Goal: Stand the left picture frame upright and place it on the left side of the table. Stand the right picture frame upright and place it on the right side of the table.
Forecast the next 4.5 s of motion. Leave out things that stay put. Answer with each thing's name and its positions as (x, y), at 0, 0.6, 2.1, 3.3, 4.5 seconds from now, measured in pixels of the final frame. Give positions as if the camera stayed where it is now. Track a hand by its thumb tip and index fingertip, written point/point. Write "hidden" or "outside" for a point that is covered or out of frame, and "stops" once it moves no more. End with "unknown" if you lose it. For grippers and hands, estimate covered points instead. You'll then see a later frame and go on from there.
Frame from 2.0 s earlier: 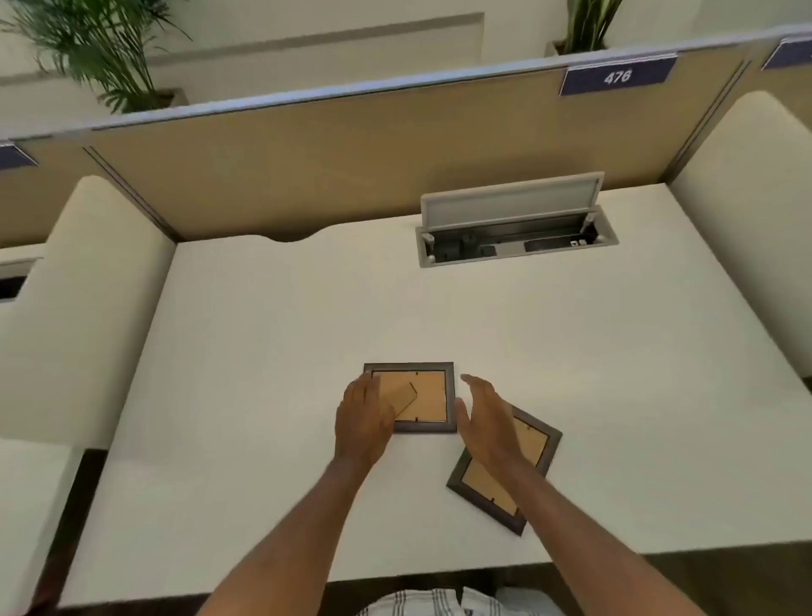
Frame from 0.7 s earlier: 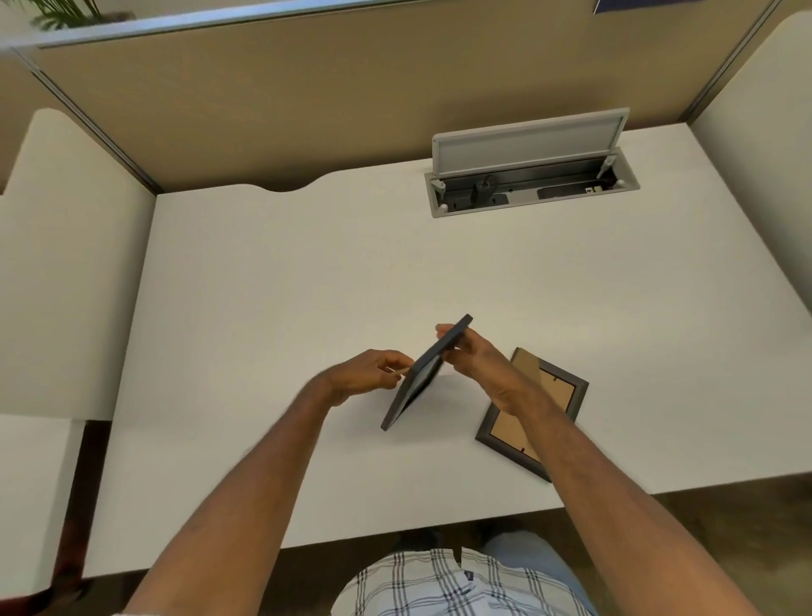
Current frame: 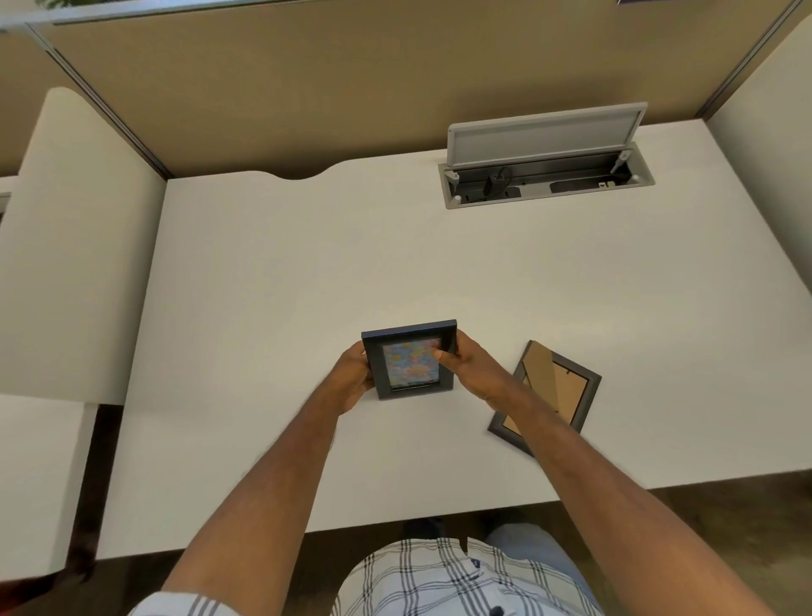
brown picture frame with green floral print: (546, 401) (546, 401) (545, 393) (551, 351) (549, 347)
left hand: (381, 352)/(393, 348) (362, 403)/(373, 396) (530, 364)/(531, 365) (516, 338)/(532, 344) (495, 366)/(506, 369)
right hand: (433, 349)/(428, 332) (520, 371)/(513, 360) (596, 403)/(571, 378) (584, 342)/(584, 335) (566, 388)/(591, 382)

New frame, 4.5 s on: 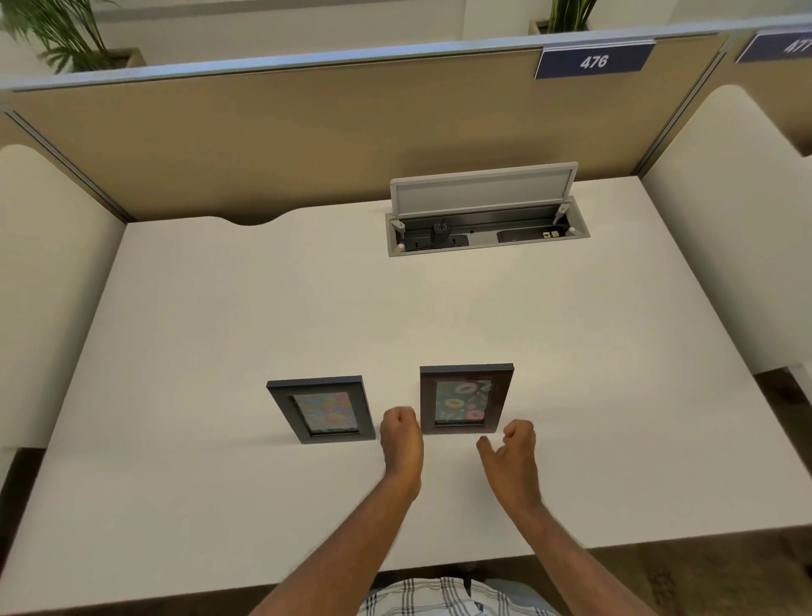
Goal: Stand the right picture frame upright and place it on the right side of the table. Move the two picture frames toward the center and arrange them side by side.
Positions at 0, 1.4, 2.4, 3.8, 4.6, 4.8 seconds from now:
black picture frame with colorful floral print: (325, 409) (237, 322) (177, 270) stops
brown picture frame with green floral print: (463, 399) (463, 399) (463, 399) (463, 399) (461, 405) (429, 391)
left hand: (406, 419)/(416, 422) (196, 322)/(210, 311) (140, 275)/(157, 273) (361, 377)/(372, 382) (421, 375)/(440, 390) (382, 361)/(407, 376)
right hand: (478, 442)/(499, 437) (256, 328)/(247, 309) (199, 270)/(195, 260) (420, 365)/(420, 332) (480, 416)/(468, 399) (452, 401)/(440, 383)

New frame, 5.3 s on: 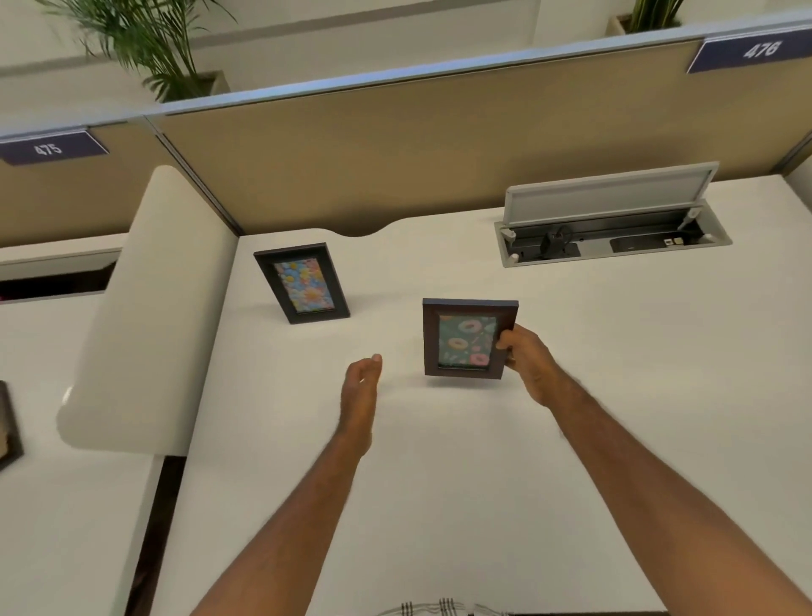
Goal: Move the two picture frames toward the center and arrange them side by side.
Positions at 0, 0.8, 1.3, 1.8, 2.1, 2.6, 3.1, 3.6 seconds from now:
black picture frame with colorful floral print: (304, 283) (304, 280) (319, 284) (324, 285) stops
brown picture frame with green floral print: (467, 339) (400, 279) (401, 282) stops
left hand: (378, 359)/(381, 362) (292, 293)/(291, 280) (306, 295)/(304, 283) (310, 296)/(307, 285) (311, 300)/(306, 289) stops
right hand: (500, 349)/(484, 334) (418, 277)/(411, 269) (417, 280)/(410, 274) (419, 290)/(409, 275) (420, 295)/(411, 274) (419, 294)/(412, 273) (420, 296)/(411, 274) (413, 291)/(415, 271)

